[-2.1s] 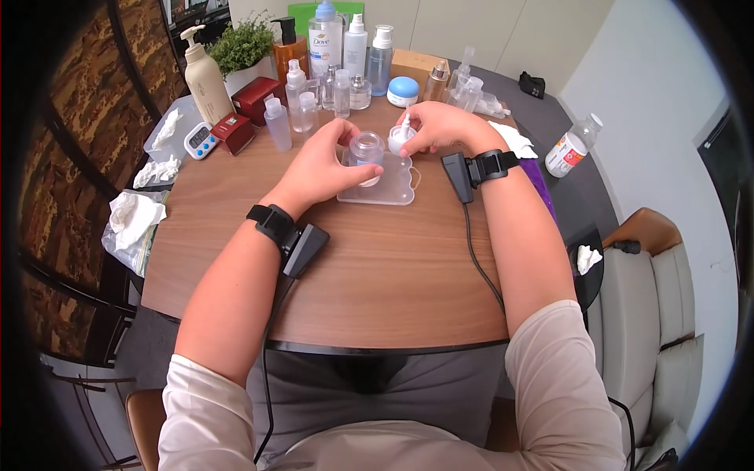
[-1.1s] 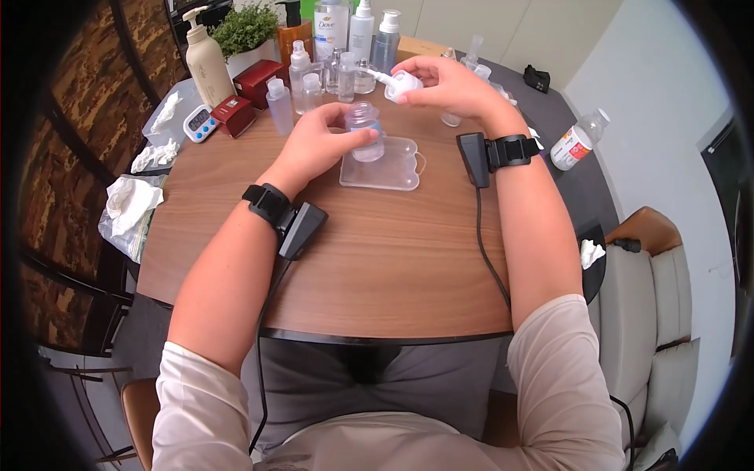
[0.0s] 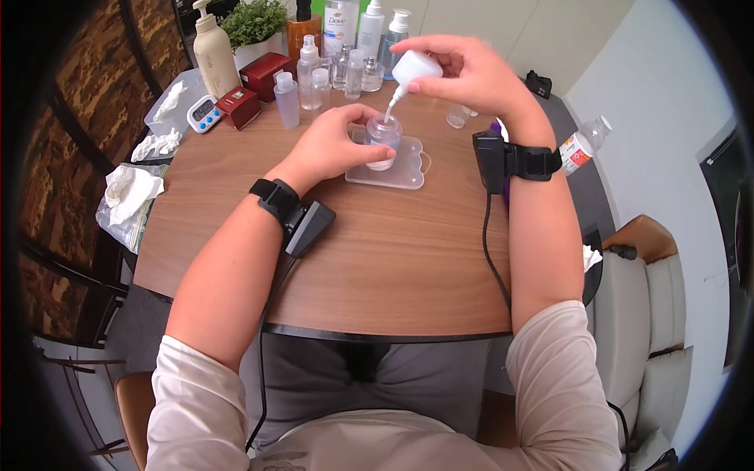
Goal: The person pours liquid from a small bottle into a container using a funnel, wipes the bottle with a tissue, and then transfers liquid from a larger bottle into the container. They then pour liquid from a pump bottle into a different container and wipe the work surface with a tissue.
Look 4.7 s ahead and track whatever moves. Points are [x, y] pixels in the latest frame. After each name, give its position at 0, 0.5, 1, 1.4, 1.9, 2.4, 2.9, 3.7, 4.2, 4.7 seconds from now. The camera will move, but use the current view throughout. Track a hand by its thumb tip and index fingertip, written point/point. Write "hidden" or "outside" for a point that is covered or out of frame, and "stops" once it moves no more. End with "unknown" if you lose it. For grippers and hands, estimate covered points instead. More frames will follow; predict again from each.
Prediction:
white pump cap with tube: [416, 69] [384, 112] [388, 115] [386, 115] [386, 116] [388, 117] [388, 117] [395, 119] [396, 119] [415, 123]
left hand: [389, 153]/[378, 124] [392, 156]/[378, 120] [391, 154]/[377, 125] [390, 153]/[377, 124] [390, 154]/[377, 121] [393, 157]/[381, 125] [395, 159]/[385, 119] [395, 157]/[384, 120] [395, 181]/[384, 116] [380, 203]/[378, 118]
right hand: [410, 87]/[392, 54] [402, 123]/[370, 88] [390, 124]/[370, 90] [388, 124]/[369, 90] [404, 126]/[384, 87] [387, 131]/[367, 86] [389, 133]/[374, 107] [409, 135]/[375, 112] [408, 138]/[381, 110] [419, 143]/[407, 104]

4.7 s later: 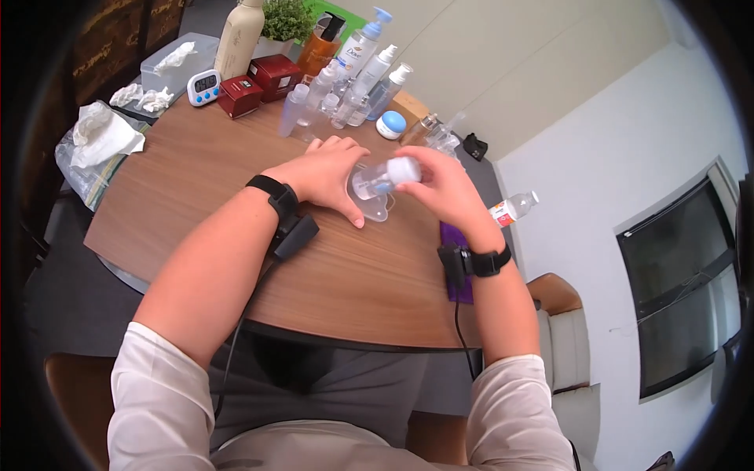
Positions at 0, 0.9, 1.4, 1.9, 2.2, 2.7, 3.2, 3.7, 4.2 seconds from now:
small clear plastic bottle: [373, 181] [474, 239] [468, 240] [473, 252] [470, 240] [469, 246] [471, 246] [473, 219] [465, 237]
white pump cap with tube: [403, 171] [496, 244] [490, 248] [481, 250] [476, 226] [477, 228] [490, 228] [494, 210] [484, 224]
left hand: [355, 227]/[367, 155] [374, 184]/[361, 147] [373, 181]/[362, 148] [372, 180]/[362, 148] [372, 178]/[362, 149] stops
right hand: [402, 187]/[401, 154] [488, 252]/[497, 236] [483, 257]/[490, 235] [481, 258]/[467, 237] [477, 239]/[462, 219] [477, 236]/[465, 217] [491, 237]/[480, 223] [490, 227]/[481, 210] [482, 237]/[479, 218]

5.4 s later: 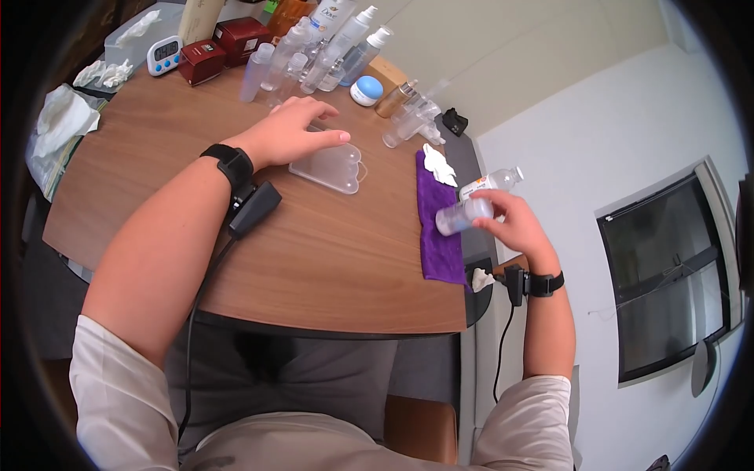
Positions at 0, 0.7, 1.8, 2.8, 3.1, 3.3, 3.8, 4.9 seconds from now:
small clear plastic bottle: [455, 219] [445, 208] [365, 127] [357, 103] stops
white pump cap with tube: [479, 210] [466, 196] [381, 110] [374, 84] stops
right hand: [475, 224]/[472, 198] [464, 208]/[464, 191] [393, 122]/[375, 104] [377, 162]/[375, 168] [377, 162]/[378, 166] [380, 162]/[381, 167] stops

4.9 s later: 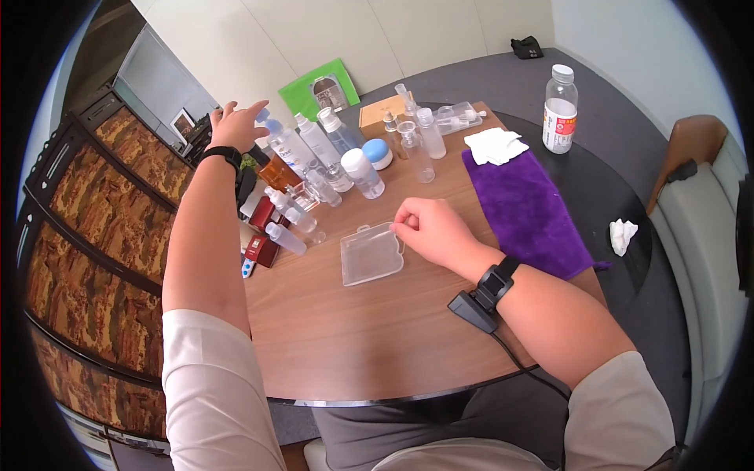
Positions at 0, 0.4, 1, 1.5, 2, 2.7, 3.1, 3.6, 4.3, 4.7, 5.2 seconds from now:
Dove bottle with blue pump: [291, 150] [287, 148] [261, 117] [180, 112] [337, 304] [400, 317] [383, 305] [374, 291] [358, 277] stops
left hand: [264, 135]/[264, 103] [261, 131]/[259, 113] [229, 104]/[221, 87] [131, 82]/[124, 72] [269, 261]/[261, 219] [369, 351]/[381, 258] [346, 314]/[365, 257] [330, 320]/[360, 262] [330, 268]/[326, 239] [313, 303]/[346, 226] [332, 288]/[318, 229]
right hand: [395, 228]/[402, 227] [394, 227]/[402, 227] [397, 223]/[404, 222] [398, 218]/[406, 219] [397, 214]/[405, 213] [380, 234]/[384, 244] [390, 295]/[356, 275] [382, 333]/[354, 302] [349, 327]/[336, 280] [368, 330]/[346, 294] [358, 331]/[340, 291]

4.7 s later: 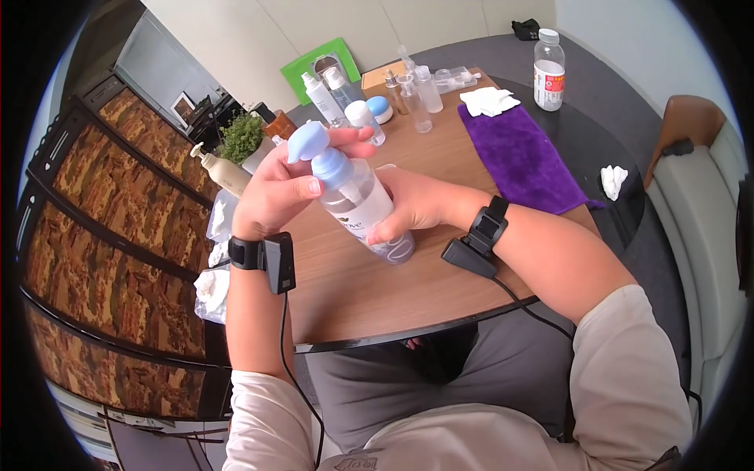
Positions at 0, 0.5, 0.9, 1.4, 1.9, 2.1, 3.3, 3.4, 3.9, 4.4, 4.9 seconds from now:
Dove bottle with blue pump: [364, 211] [360, 207] [360, 203] [358, 205] [357, 205] [357, 204] [357, 202] [358, 201] [358, 193] [366, 180] [368, 179]
left hand: [320, 189]/[352, 132] [338, 183]/[326, 140] [337, 170]/[320, 133] [339, 178]/[321, 138] [321, 185]/[327, 132] [330, 183]/[323, 133] [281, 190]/[294, 128] [281, 188]/[291, 131] [322, 169]/[311, 126] [322, 154]/[312, 114] [310, 161]/[305, 121]
right hand: [369, 243]/[349, 215] [360, 244]/[343, 212] [353, 238]/[344, 200] [356, 241]/[344, 207] [356, 242]/[344, 206] [354, 243]/[343, 207] [356, 238]/[342, 197] [357, 238]/[343, 198] [358, 233]/[342, 188] [360, 216]/[350, 171] [360, 214]/[350, 168]

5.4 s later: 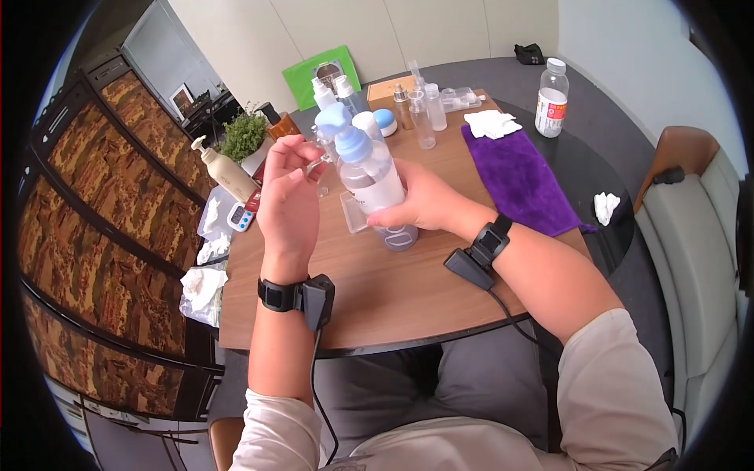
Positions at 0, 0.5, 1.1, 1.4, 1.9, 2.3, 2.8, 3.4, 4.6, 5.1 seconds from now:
left hand: [296, 174]/[305, 132] [334, 152]/[334, 116] [361, 152]/[331, 111] [356, 156]/[333, 115] [357, 153]/[342, 115] [350, 158]/[337, 110] [357, 153]/[314, 96] [366, 150]/[320, 89] [362, 149]/[337, 105] [369, 145]/[325, 91]

